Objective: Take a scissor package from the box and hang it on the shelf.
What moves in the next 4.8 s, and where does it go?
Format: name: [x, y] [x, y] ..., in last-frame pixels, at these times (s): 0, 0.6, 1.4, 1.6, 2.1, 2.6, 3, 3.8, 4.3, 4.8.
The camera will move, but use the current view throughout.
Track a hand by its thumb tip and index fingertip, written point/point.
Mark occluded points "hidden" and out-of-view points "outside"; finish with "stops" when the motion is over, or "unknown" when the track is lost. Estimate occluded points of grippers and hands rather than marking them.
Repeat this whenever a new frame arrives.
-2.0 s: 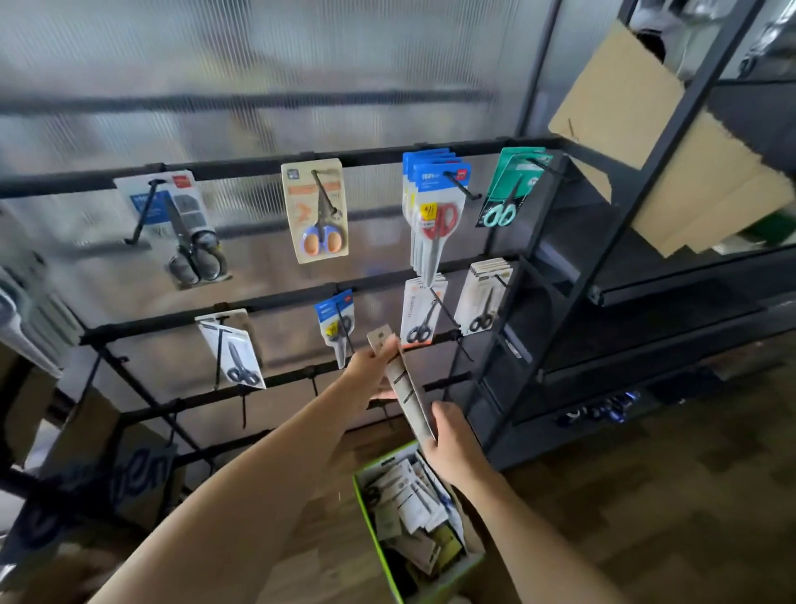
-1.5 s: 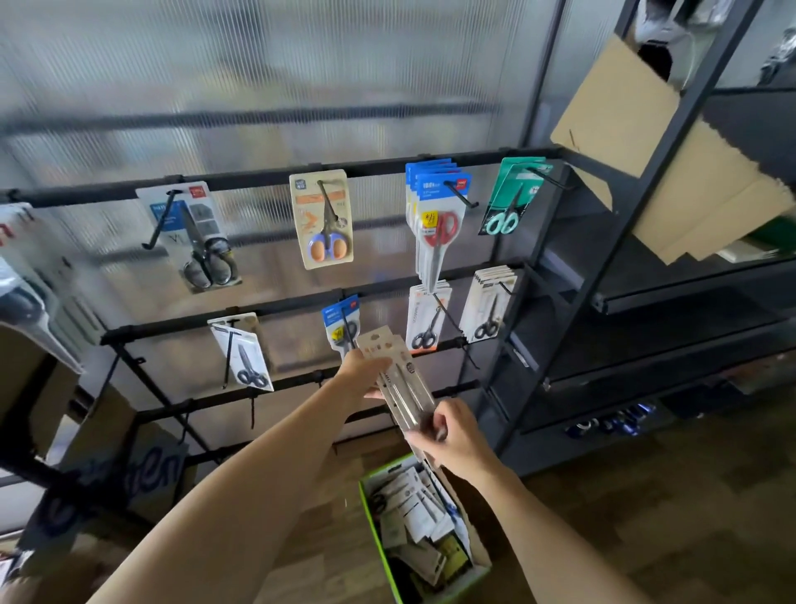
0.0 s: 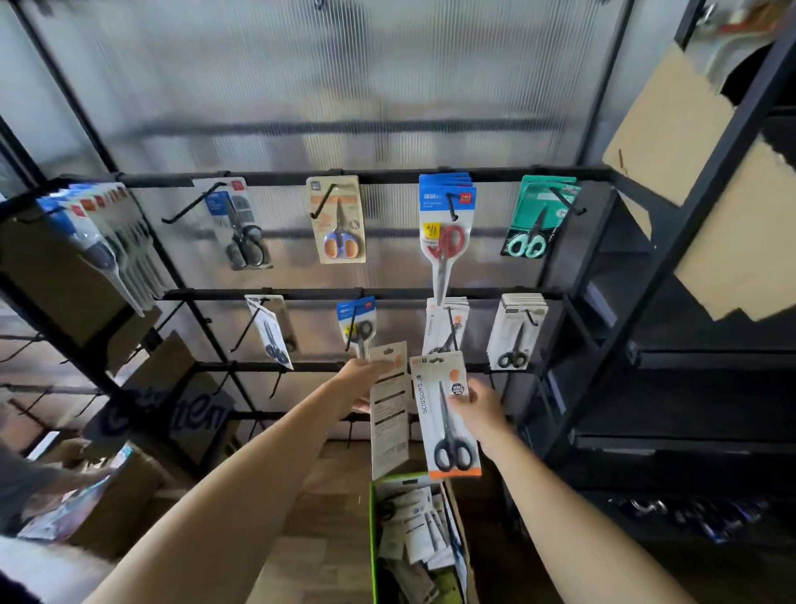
white and orange scissor package: [445, 415] [431, 416] [368, 403] [367, 400] [410, 397] [454, 405] [453, 386] [449, 335] [446, 328] [446, 328]
white and orange scissor package: [389, 410] [370, 415] [304, 419] [297, 416] [339, 419] [383, 401] [401, 384] [417, 383] [420, 383] [443, 387]
left hand: [396, 365]/[391, 376] [373, 367]/[373, 372] [315, 362]/[323, 371] [307, 363]/[314, 366] [361, 376]/[359, 377] [405, 357]/[407, 361] [415, 345]/[418, 351] [415, 340]/[420, 347] [413, 344]/[410, 344] [410, 329]/[408, 340]
right hand: [452, 399]/[449, 390] [439, 401]/[435, 396] [377, 392]/[376, 378] [378, 393]/[376, 384] [426, 384]/[427, 379] [465, 386]/[467, 390] [462, 368]/[466, 369] [459, 350]/[471, 344] [411, 411]/[426, 371] [453, 390]/[449, 389]

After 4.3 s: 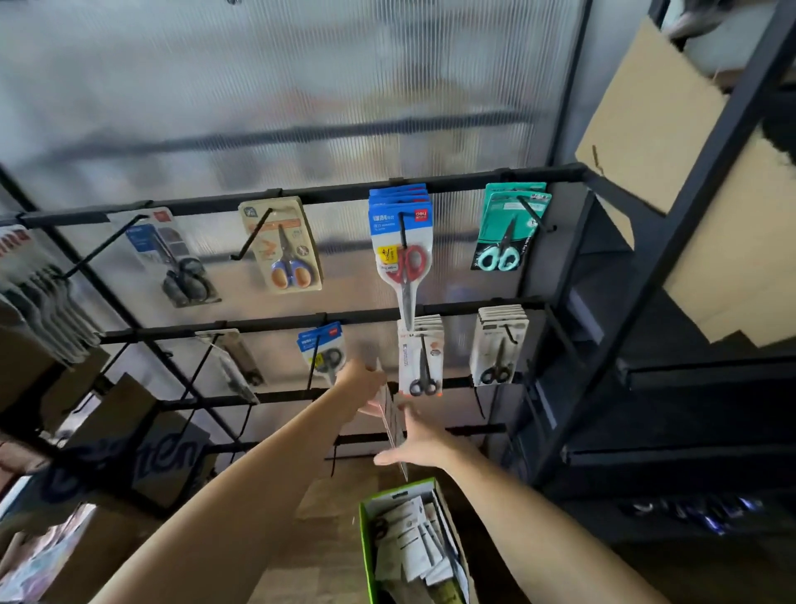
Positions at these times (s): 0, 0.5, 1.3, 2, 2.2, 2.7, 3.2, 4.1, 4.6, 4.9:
white and orange scissor package: [392, 421] [428, 418] [439, 426] [425, 397] [424, 391] [432, 415] [445, 449] [443, 418] [435, 385] [426, 376]
left hand: [381, 378]/[378, 377] [375, 363]/[374, 375] [381, 368]/[385, 365] [375, 378]/[378, 374] [373, 380]/[374, 382] [375, 387]/[379, 384] [388, 385]/[401, 370] [390, 368]/[397, 362] [388, 361]/[390, 356] [395, 390]/[393, 389]
right hand: [382, 457]/[399, 405] [429, 426]/[425, 424] [446, 425]/[438, 429] [429, 367]/[431, 383] [429, 354]/[429, 375] [433, 385]/[437, 395] [440, 421]/[439, 434] [440, 395]/[437, 414] [438, 356]/[438, 377] [431, 389]/[442, 401]

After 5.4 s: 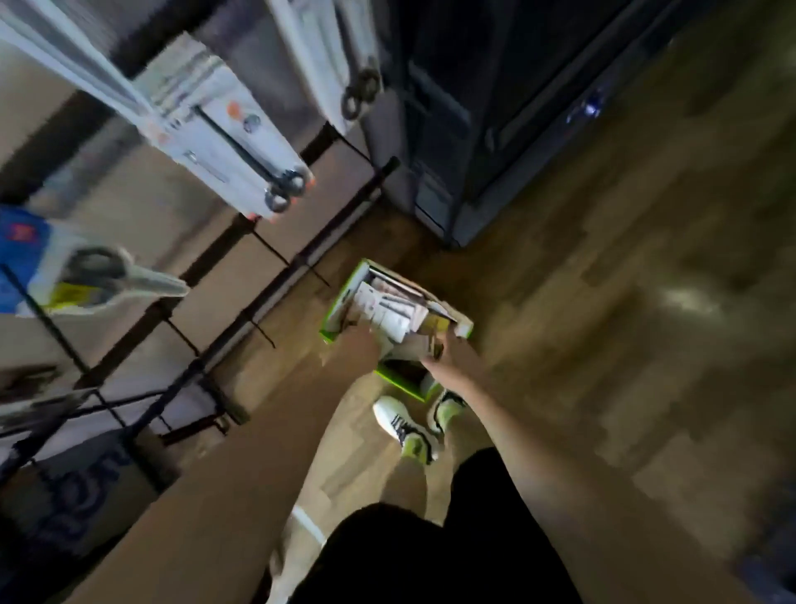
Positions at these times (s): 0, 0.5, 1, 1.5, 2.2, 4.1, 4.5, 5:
white and orange scissor package: hidden [404, 308] [404, 308] [402, 327] [422, 330] [467, 266] [373, 204] [275, 155]
white and orange scissor package: hidden [396, 314] [386, 318] [385, 334] [373, 337] [289, 304] [264, 298] [261, 291]
left hand: [373, 343]/[367, 332] [388, 344]/[381, 333] [375, 323]/[367, 309] [372, 326]/[369, 313] [367, 333]/[364, 317] [259, 240]/[234, 228] [236, 242]/[201, 213] [227, 249]/[193, 221]
right hand: [427, 353]/[438, 343] [419, 353]/[429, 344] [401, 319]/[408, 306] [416, 350]/[417, 343] [429, 350]/[436, 348] [380, 234]/[381, 231] [335, 203]/[343, 210] [304, 192]/[315, 191]

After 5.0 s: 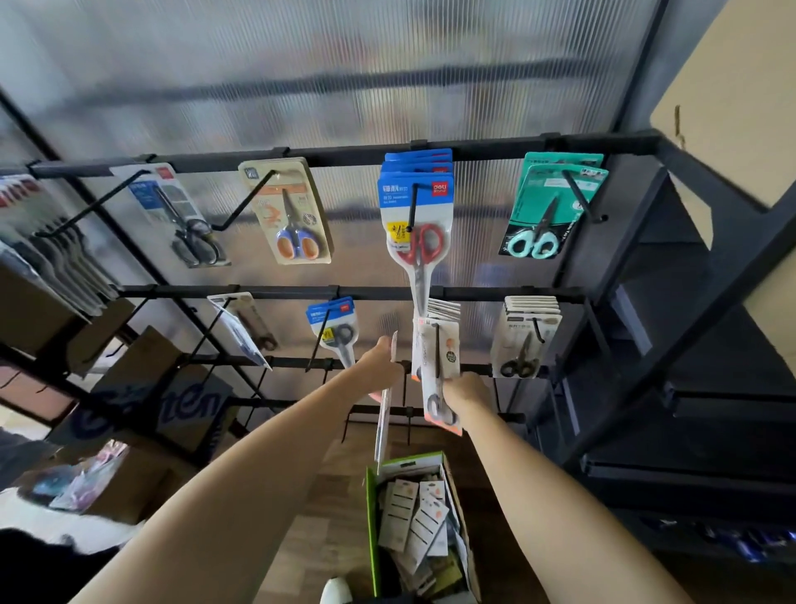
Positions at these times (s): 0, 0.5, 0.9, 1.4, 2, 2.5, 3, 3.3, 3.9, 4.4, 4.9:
white and orange scissor package: [386, 402] [389, 408] [412, 407] [430, 420] [439, 428] [436, 429] [444, 398] [442, 377] [436, 353] stops
left hand: [393, 374]/[393, 352] [397, 379]/[388, 350] [423, 379]/[390, 349] [397, 367]/[387, 364] [392, 365]/[390, 365] [393, 374]/[395, 369] [397, 368]/[398, 363] [398, 372]/[396, 368] [394, 391]/[394, 385] [402, 461]/[400, 455] [407, 519]/[405, 511]
right hand: [445, 383]/[451, 387] [435, 416]/[439, 400] [409, 433]/[413, 417] [437, 440]/[437, 430] [443, 437]/[438, 437] [443, 436]/[437, 436] [450, 387]/[446, 398] [451, 368]/[446, 383] [440, 404]/[452, 413] [424, 503]/[422, 518] [427, 561]/[435, 561]

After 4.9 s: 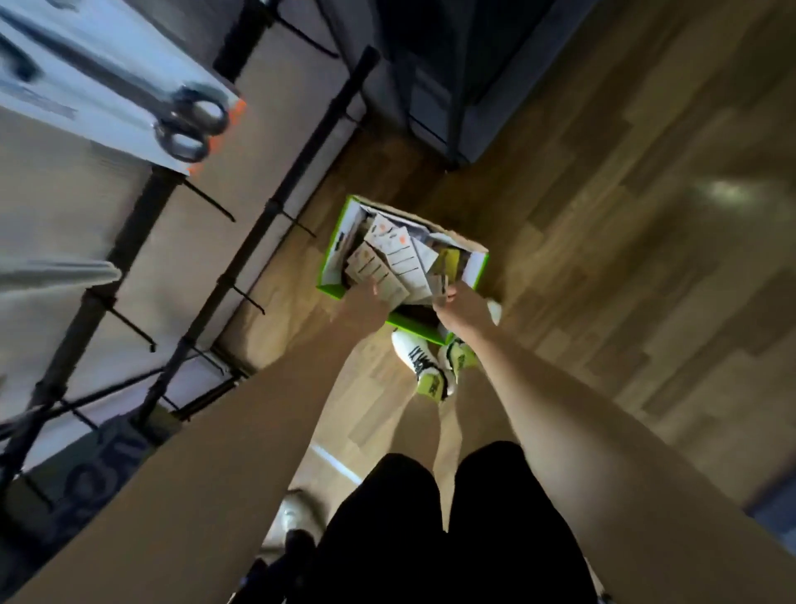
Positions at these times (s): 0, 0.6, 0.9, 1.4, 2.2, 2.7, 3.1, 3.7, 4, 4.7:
white and orange scissor package: [405, 263] [405, 263] [406, 263] [414, 276] [416, 247] [401, 239] [424, 212] [403, 251] [342, 312] [248, 389]
white and orange scissor package: [377, 275] [377, 275] [378, 279] [370, 283] [382, 276] [343, 251] [299, 232] [245, 298] [202, 357] [136, 393]
left hand: [388, 298]/[379, 292] [400, 291]/[394, 287] [395, 277]/[375, 269] [389, 286]/[375, 283] [387, 286]/[389, 284] [330, 250]/[331, 254] [296, 283]/[278, 245] [232, 333]/[215, 323] [130, 412]/[149, 411] [19, 460]/[41, 435]
right hand: [440, 301]/[444, 288] [433, 293]/[437, 286] [426, 284]/[432, 277] [423, 299]/[428, 300] [410, 278]/[437, 270] [396, 240]/[435, 235] [417, 245]/[416, 206] [393, 254]/[386, 225] [296, 254]/[321, 269] [228, 276]/[254, 294]

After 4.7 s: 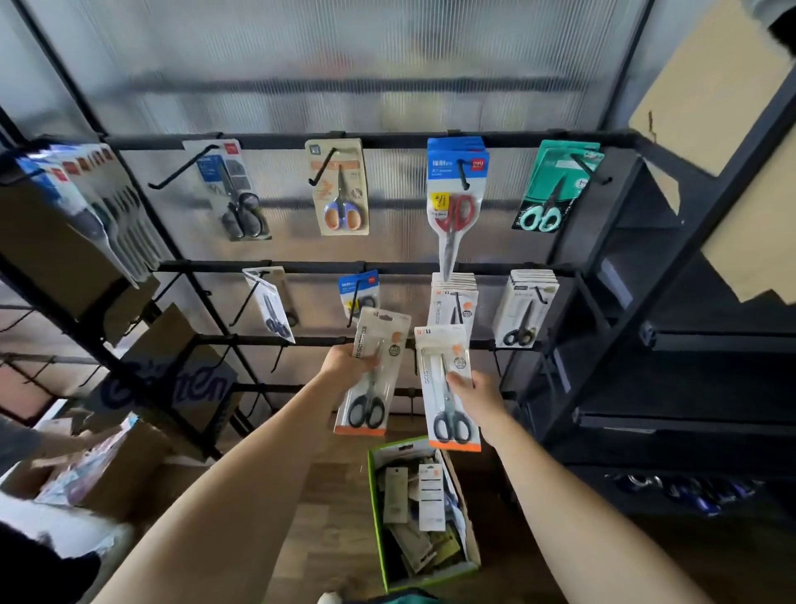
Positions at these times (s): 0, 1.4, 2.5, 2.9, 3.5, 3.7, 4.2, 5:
white and orange scissor package: [448, 387] [406, 380] [472, 327] [474, 312] [480, 309] [480, 309] hidden hidden
white and orange scissor package: [372, 372] [381, 381] [417, 358] [427, 364] [445, 376] [446, 365] [452, 330] [451, 323]
left hand: [382, 355]/[375, 356] [380, 370]/[387, 365] [421, 349]/[427, 343] [429, 348]/[433, 347] [453, 354]/[451, 356] [451, 343]/[450, 347] [448, 318]/[444, 328] [411, 422]/[404, 420]
right hand: [450, 375]/[445, 385] [456, 372]/[453, 377] [465, 323]/[462, 341] [465, 338]/[472, 341] [485, 351]/[487, 350] [483, 358]/[487, 359] [485, 358]/[487, 361] [445, 450]/[450, 458]

